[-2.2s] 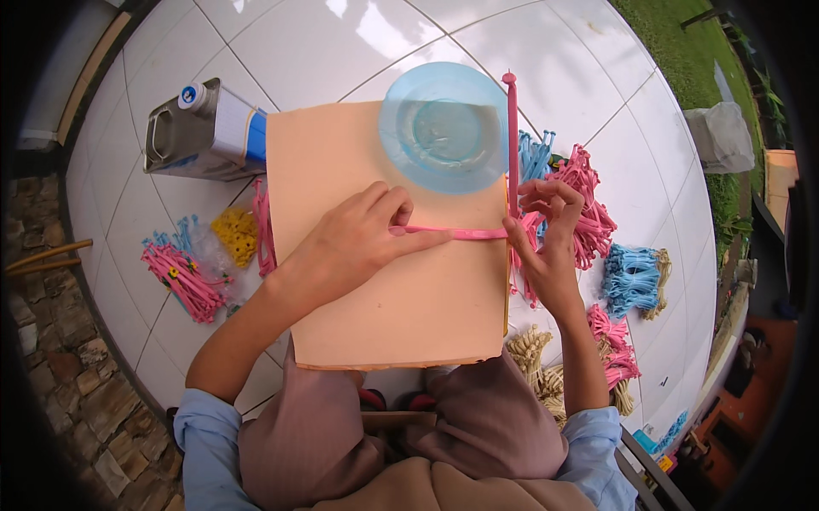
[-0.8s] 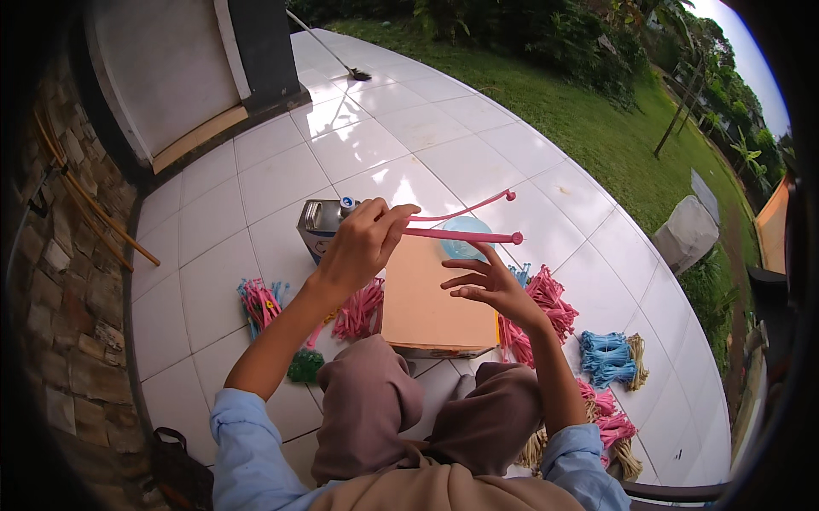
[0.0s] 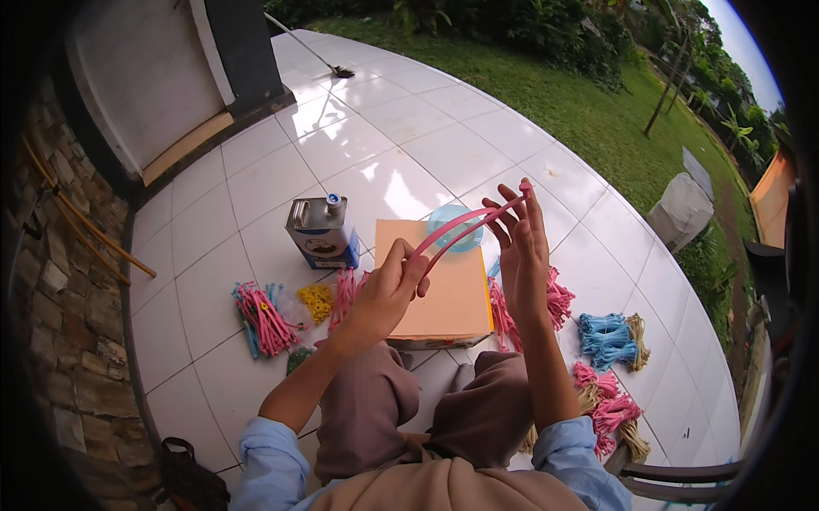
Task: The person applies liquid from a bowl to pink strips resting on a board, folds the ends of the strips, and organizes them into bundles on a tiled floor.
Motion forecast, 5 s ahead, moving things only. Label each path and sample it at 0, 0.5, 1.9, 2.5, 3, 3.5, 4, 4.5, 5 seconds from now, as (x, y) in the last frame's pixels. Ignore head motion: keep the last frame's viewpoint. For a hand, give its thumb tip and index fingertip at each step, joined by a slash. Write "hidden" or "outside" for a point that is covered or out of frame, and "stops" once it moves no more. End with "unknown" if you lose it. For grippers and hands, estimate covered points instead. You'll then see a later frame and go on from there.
pair of pink sandal straps: (429, 253) (449, 269) (488, 271) (482, 270) (483, 272) (481, 273) (484, 274) (490, 272) (491, 278)
left hand: (429, 261)/(421, 275) (445, 275)/(435, 276) (441, 280)/(446, 273) (438, 287)/(454, 273) (437, 289)/(451, 272) (440, 288)/(455, 271) (439, 289)/(454, 272) (441, 283)/(456, 269) (447, 285)/(459, 274)
right hand: (513, 220)/(515, 185) (529, 212)/(523, 183) (495, 281)/(491, 254) (485, 283)/(491, 255) (485, 289)/(484, 265) (489, 290)/(468, 272) (486, 287)/(493, 264) (489, 290)/(467, 272) (493, 289)/(497, 266)

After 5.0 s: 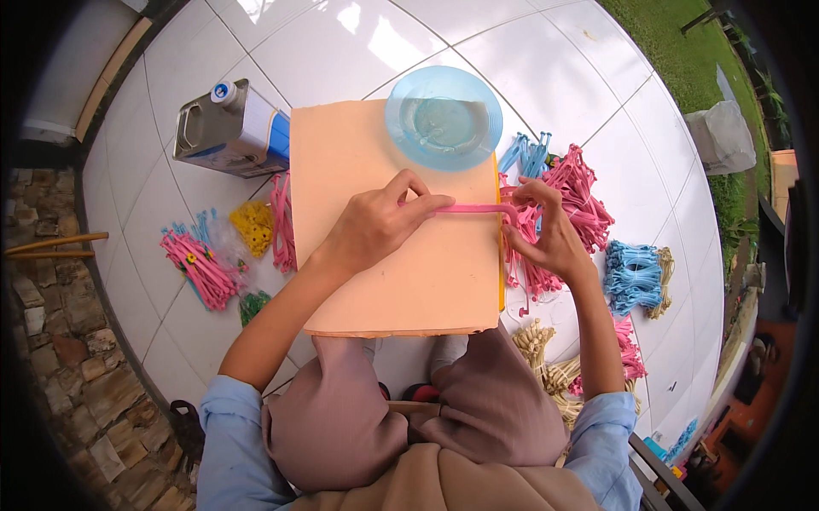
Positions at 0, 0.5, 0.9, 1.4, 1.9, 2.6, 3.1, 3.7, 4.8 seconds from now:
pair of pink sandal straps: (507, 211) (682, 406) (121, 256) (287, 219) hidden hidden hidden hidden hidden
pair of pink sandal straps: hidden hidden hidden hidden hidden (524, 202) (526, 198) (606, 230) (398, 354)
left hand: (426, 219)/(447, 201) (226, 316)/(304, 160) (205, 327)/(143, 203) (297, 229)/(286, 209) (353, 169)/(357, 93) (507, 233)/(516, 211) (506, 232)/(517, 207) (589, 200)/(640, 199) (401, 368)/(398, 358)

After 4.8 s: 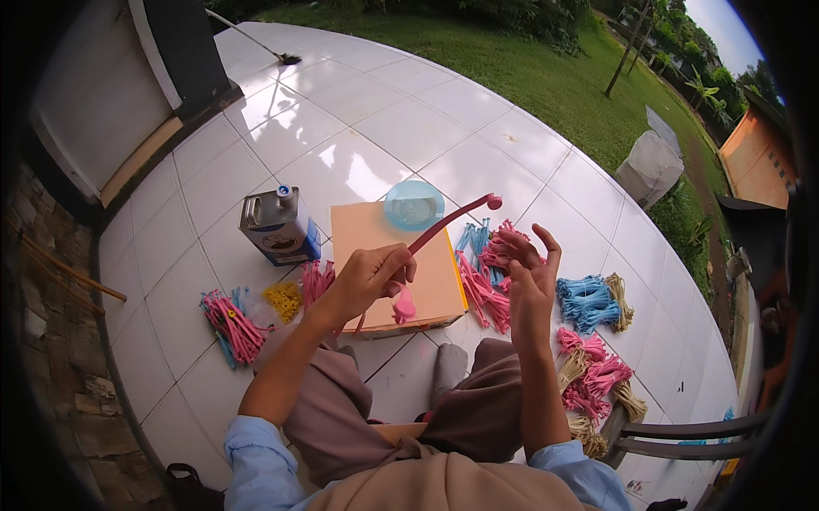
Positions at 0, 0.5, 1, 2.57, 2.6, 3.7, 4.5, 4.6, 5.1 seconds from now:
pair of pink sandal straps: (407, 258) (402, 291) (406, 301) (474, 258) (474, 257) (448, 247) stops
left hand: (409, 251)/(407, 276) (412, 303)/(405, 291) (404, 286)/(406, 305) (444, 249)/(468, 225) (440, 247)/(463, 227) (398, 270)/(413, 251) stops
right hand: (513, 257)/(527, 225) (481, 234)/(511, 204) (480, 236)/(511, 198) (462, 270)/(461, 229) (463, 275)/(458, 234) (449, 255)/(451, 227) (454, 264)/(431, 250) (455, 264)/(431, 250) (441, 246)/(435, 212)

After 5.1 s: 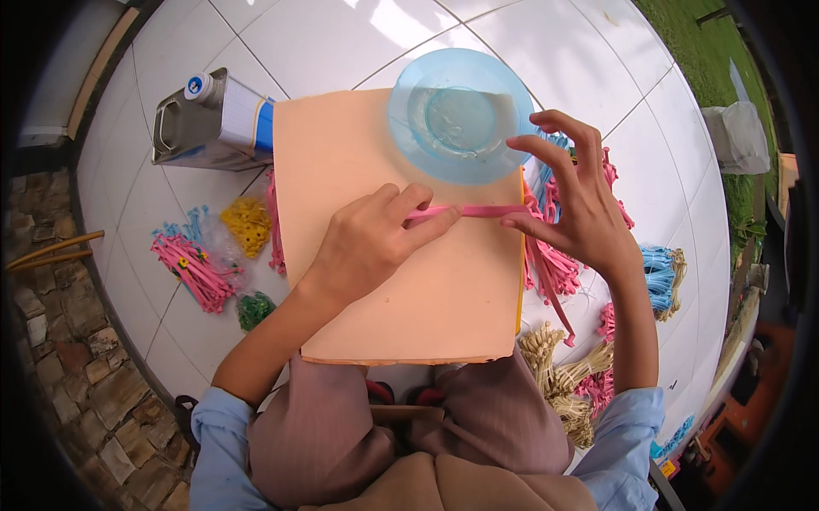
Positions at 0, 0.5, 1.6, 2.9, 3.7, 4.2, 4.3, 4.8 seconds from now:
pair of pink sandal straps: (522, 212) (516, 215) (520, 214) hidden outside (584, 499) (628, 490) (571, 257)
left hand: (417, 239)/(452, 211) (417, 237)/(455, 213) (416, 230)/(458, 208) (533, 458)/outside outside outside/(498, 488) outside/(473, 488) (435, 249)/(435, 242)
right hand: (509, 211)/(518, 144) (475, 197)/(471, 140) (500, 263)/(500, 213) unknown

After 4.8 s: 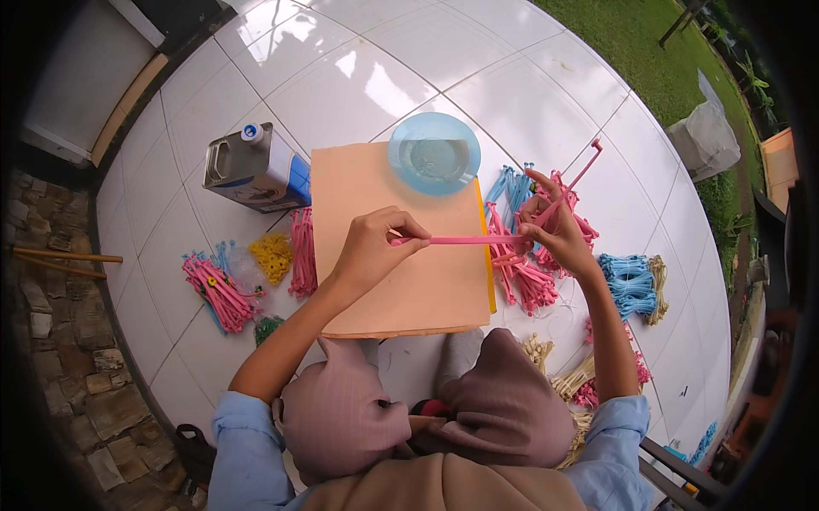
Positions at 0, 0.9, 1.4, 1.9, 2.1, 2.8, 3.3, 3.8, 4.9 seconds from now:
pair of pink sandal straps: (520, 238) (490, 224) (484, 224) (487, 226) (487, 227) (492, 228) (522, 246) (525, 251) (275, 247)
left hand: (422, 242)/(422, 237) (392, 239)/(425, 227) (389, 242)/(428, 234) (394, 241)/(427, 234) (393, 242)/(427, 235) (398, 244)/(424, 237) (456, 242)/(457, 232) (457, 261)/(471, 247) (266, 245)/(281, 231)
right hand: (518, 229)/(529, 173) (484, 214)/(498, 164) (487, 217)/(510, 175) (497, 236)/(465, 231) (497, 242)/(465, 235) (497, 236)/(516, 216) (528, 253)/(549, 230) (537, 277)/(560, 256) (280, 246)/(299, 216)

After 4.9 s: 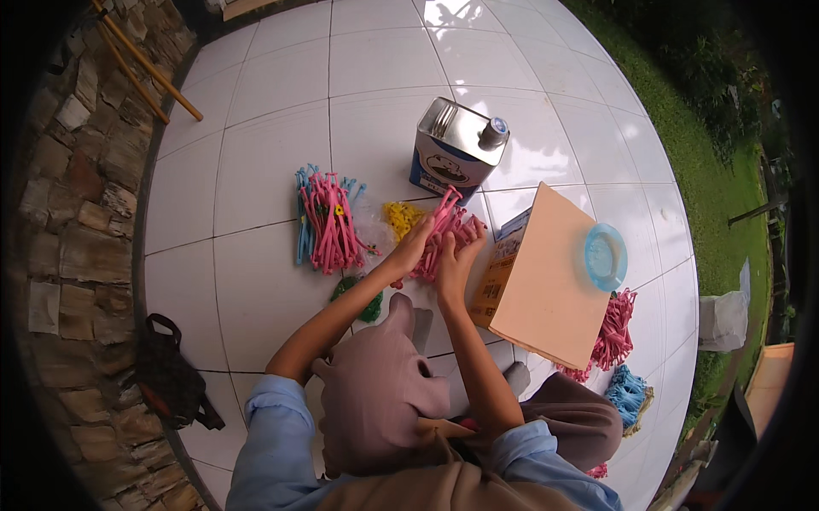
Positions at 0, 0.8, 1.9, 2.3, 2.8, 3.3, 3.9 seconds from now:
pair of pink sandal straps: hidden hidden (577, 327) (578, 323) (664, 347) (667, 394) (607, 340)
left hand: (435, 218)/(444, 213) (539, 179)/(541, 162) (571, 353)/(575, 333) (564, 327)/(560, 312) (644, 349)/(647, 336) (618, 364)/(650, 303) (599, 316)/(584, 322)
right hand: (450, 228)/(478, 214) (612, 254)/(629, 233) (574, 353)/(583, 344) (565, 337)/(579, 329) (651, 367)/(670, 355) (651, 370)/(683, 337) (657, 344)/(677, 311)

